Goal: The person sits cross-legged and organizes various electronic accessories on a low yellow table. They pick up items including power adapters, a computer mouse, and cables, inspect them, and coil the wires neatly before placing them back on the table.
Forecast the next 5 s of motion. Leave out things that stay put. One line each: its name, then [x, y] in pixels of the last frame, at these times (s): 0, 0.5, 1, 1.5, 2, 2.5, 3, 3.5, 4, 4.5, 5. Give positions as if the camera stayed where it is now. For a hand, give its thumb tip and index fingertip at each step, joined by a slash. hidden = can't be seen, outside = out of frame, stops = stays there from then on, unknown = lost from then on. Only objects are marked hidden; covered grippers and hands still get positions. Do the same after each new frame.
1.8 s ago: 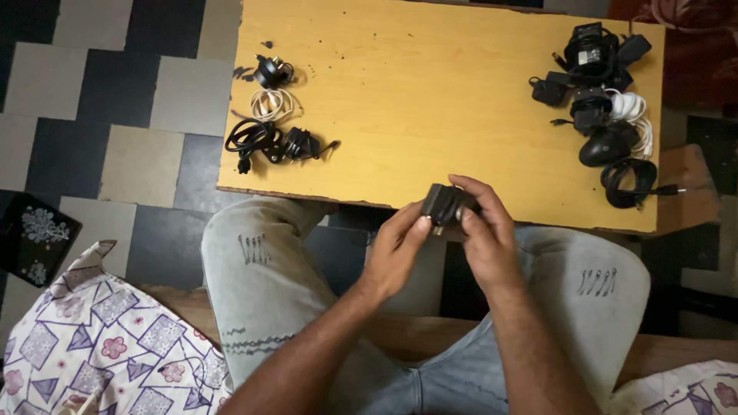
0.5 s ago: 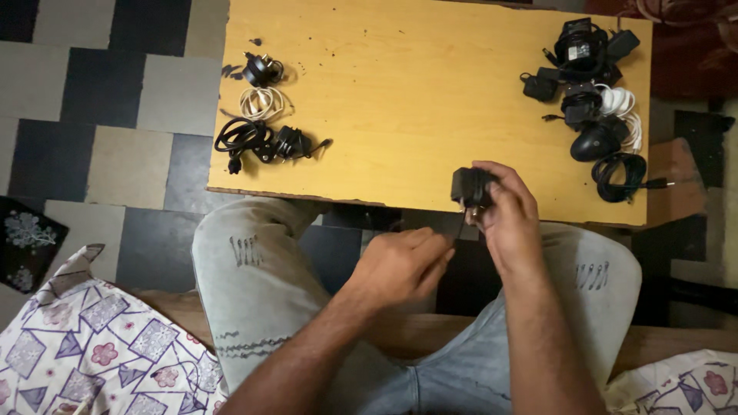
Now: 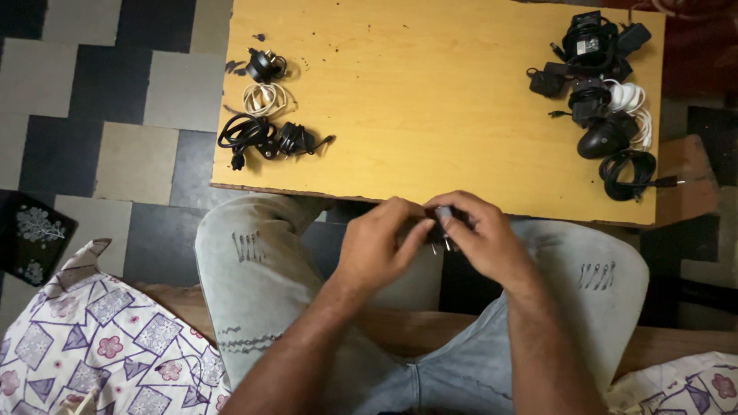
black power adapter with cord: [444, 221] [445, 221] [440, 216] [446, 208] [444, 198] [432, 223] [442, 195] [433, 206] [426, 239] [434, 190] [430, 184]
left hand: [427, 226]/[418, 214] [420, 208]/[422, 219] [413, 211]/[406, 209] [420, 210]/[427, 211] [434, 242]/[422, 244] [400, 195]/[396, 206] [438, 240]/[429, 241] [431, 242]/[415, 235] [411, 205]/[410, 210] [414, 202]/[414, 191] [413, 207]/[401, 186]
right hand: [444, 218]/[430, 208] [465, 213]/[438, 197] [451, 209]/[436, 201] [469, 201]/[448, 187] [451, 195]/[444, 181] [448, 217]/[431, 205] [453, 192]/[445, 175] [441, 197]/[431, 189] [444, 228]/[429, 206] [458, 190]/[438, 189] [454, 189]/[437, 192]

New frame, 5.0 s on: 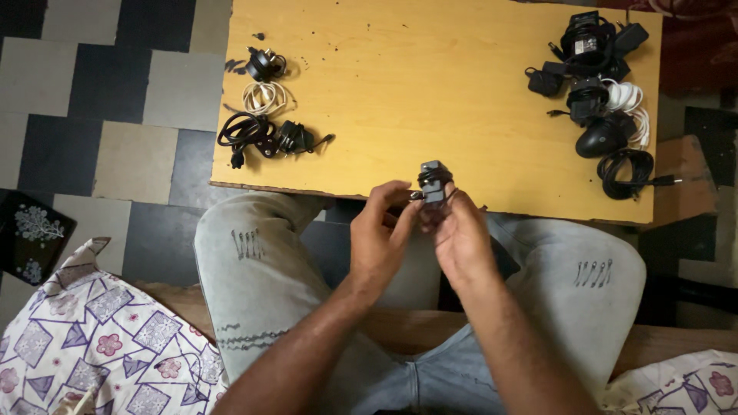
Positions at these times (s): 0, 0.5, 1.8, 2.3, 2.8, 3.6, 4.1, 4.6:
black power adapter with cord: [434, 183] [454, 182] [449, 189] [466, 186] [440, 190] [423, 200] [438, 196] [433, 196]
left hand: [417, 206]/[405, 185] [434, 217]/[433, 201] [414, 197]/[413, 189] [422, 214]/[426, 196] [413, 205]/[394, 173] [412, 222]/[399, 177] [414, 207]/[414, 192] [399, 191]/[404, 194]
right hand: [457, 189]/[441, 191] [475, 189]/[457, 190] [435, 196]/[443, 181] [444, 190]/[469, 171] [427, 198]/[448, 168] [413, 215]/[421, 175] [426, 207]/[436, 171] [428, 209]/[429, 176]

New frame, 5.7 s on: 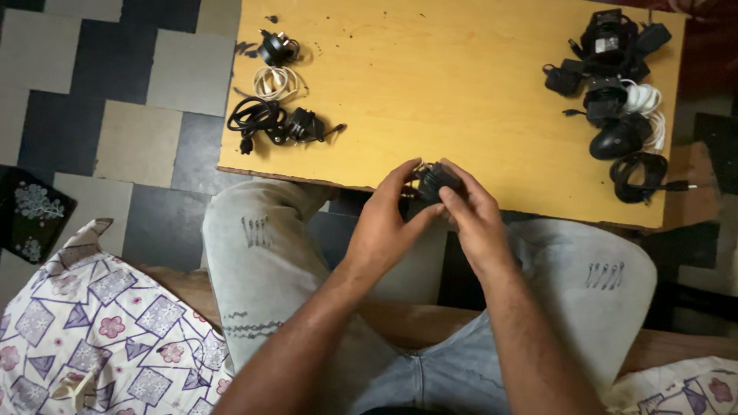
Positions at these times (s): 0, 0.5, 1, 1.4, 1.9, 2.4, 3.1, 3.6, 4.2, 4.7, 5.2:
black power adapter with cord: [436, 184] [375, 110] [294, 22] [297, 29] [287, 21] stops
black wired computer mouse: [619, 137] [619, 137] [619, 137] [619, 137] [619, 137] [620, 142] [510, 181] [438, 189] [453, 201] [455, 199] [448, 187]
left hand: [439, 210]/[414, 160] [391, 120]/[369, 110] [302, 14]/[281, 24] [312, 32]/[292, 21] [456, 263]/[451, 232] [428, 248]/[425, 224] [436, 223]/[427, 199] [431, 183]/[432, 176] [444, 237]/[450, 162] [445, 228]/[451, 171] [450, 215]/[439, 170]
right hand: [446, 192]/[445, 167] [448, 196]/[453, 175] [426, 232]/[436, 193] [425, 230]/[434, 192] [568, 182]/[581, 160] [592, 151]/[646, 131] [489, 201]/[516, 178] [443, 213]/[455, 168] [455, 220]/[459, 177] [465, 223]/[462, 179] [456, 206]/[451, 170]

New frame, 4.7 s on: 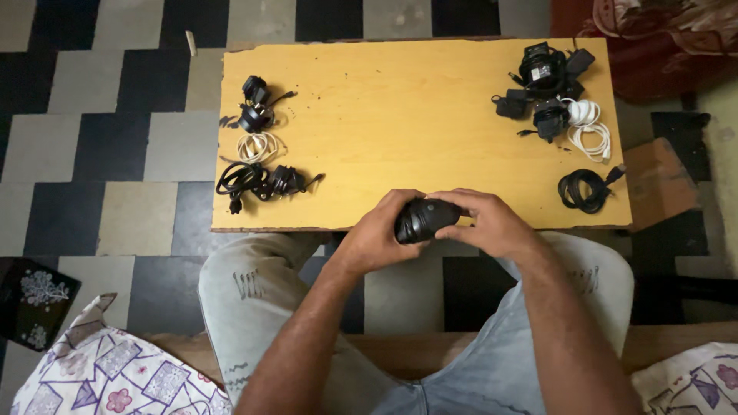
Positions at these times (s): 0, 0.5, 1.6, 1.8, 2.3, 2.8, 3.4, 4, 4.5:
black wired computer mouse: [426, 219] [417, 209] [573, 145] [696, 168] [453, 190] [564, 143] outside [590, 198] [454, 195]
left hand: [422, 247]/[417, 193] [424, 234]/[408, 194] [397, 279]/[392, 237] [366, 280]/[361, 264] [437, 237]/[448, 233] [438, 267]/[430, 260] [370, 265]/[365, 262] [335, 247]/[334, 246] [452, 276]/[452, 235]
right hand: [439, 240]/[429, 199] [427, 225]/[419, 193] [624, 148]/[591, 126] [708, 160]/[685, 148] [462, 193]/[472, 168] [536, 155]/[586, 149] [713, 189]/outside outside [442, 213]/[471, 189]

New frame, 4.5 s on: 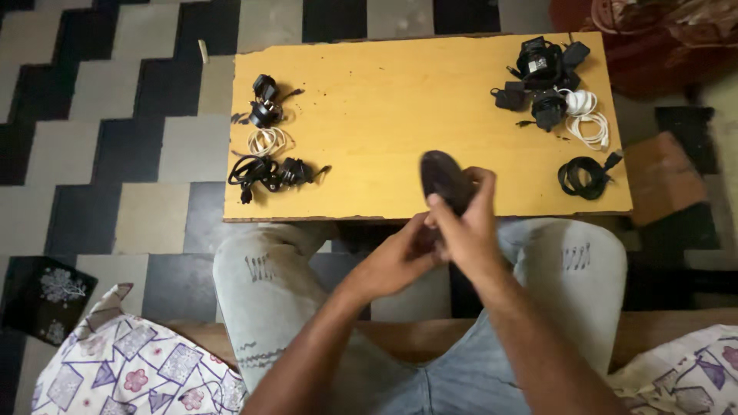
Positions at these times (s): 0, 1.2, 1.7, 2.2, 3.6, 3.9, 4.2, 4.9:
black wired computer mouse: [445, 182] [408, 237] [445, 194] [424, 208] [434, 193] [440, 199] [421, 223] [437, 192]
left hand: [444, 255]/[445, 219] [390, 209]/[388, 211] [440, 244]/[427, 244] [418, 227]/[417, 230] [428, 238]/[421, 235] [441, 267]/[430, 263] [416, 226]/[407, 223] [435, 241]/[424, 241]
right hand: [434, 199]/[461, 177] [423, 212]/[419, 216] [455, 188]/[460, 179] [459, 193]/[445, 192] [456, 178]/[450, 180] [468, 182]/[456, 190] [421, 206]/[422, 207] [460, 184]/[457, 182]

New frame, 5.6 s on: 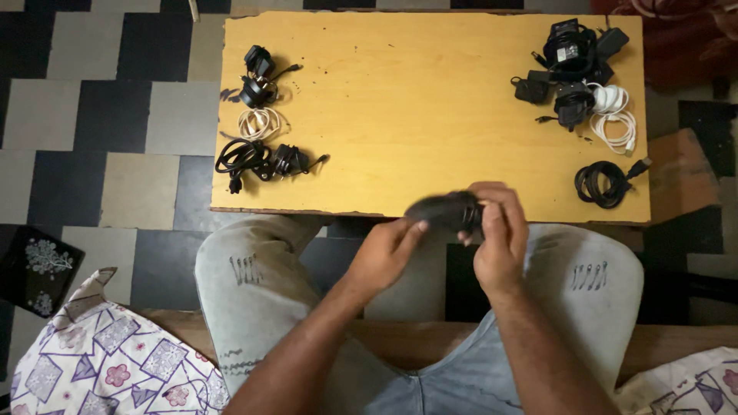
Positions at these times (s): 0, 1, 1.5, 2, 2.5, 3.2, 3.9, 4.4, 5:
black wired computer mouse: [444, 214] [456, 200] [419, 267] [441, 205] [408, 205] [366, 180] [296, 127] [307, 127] [307, 127]
coiled black USB cable: [602, 184] [602, 184] [602, 184] [602, 184] [602, 184] [602, 184] [602, 184] [613, 193] [422, 214]
left hand: [424, 226]/[418, 239] [437, 240]/[421, 247] [420, 243]/[402, 241] [428, 237]/[428, 232] [403, 225]/[414, 216] [370, 186]/[363, 190] [295, 129]/[275, 114] [429, 284]/[428, 248] [417, 221]/[402, 211]
right hand: [491, 205]/[476, 202] [501, 192]/[485, 188] [430, 235]/[426, 243] [485, 200]/[471, 186] [416, 227]/[421, 187] [416, 212]/[436, 171] [401, 228]/[420, 188] [558, 193]/[582, 180] [439, 235]/[437, 220]

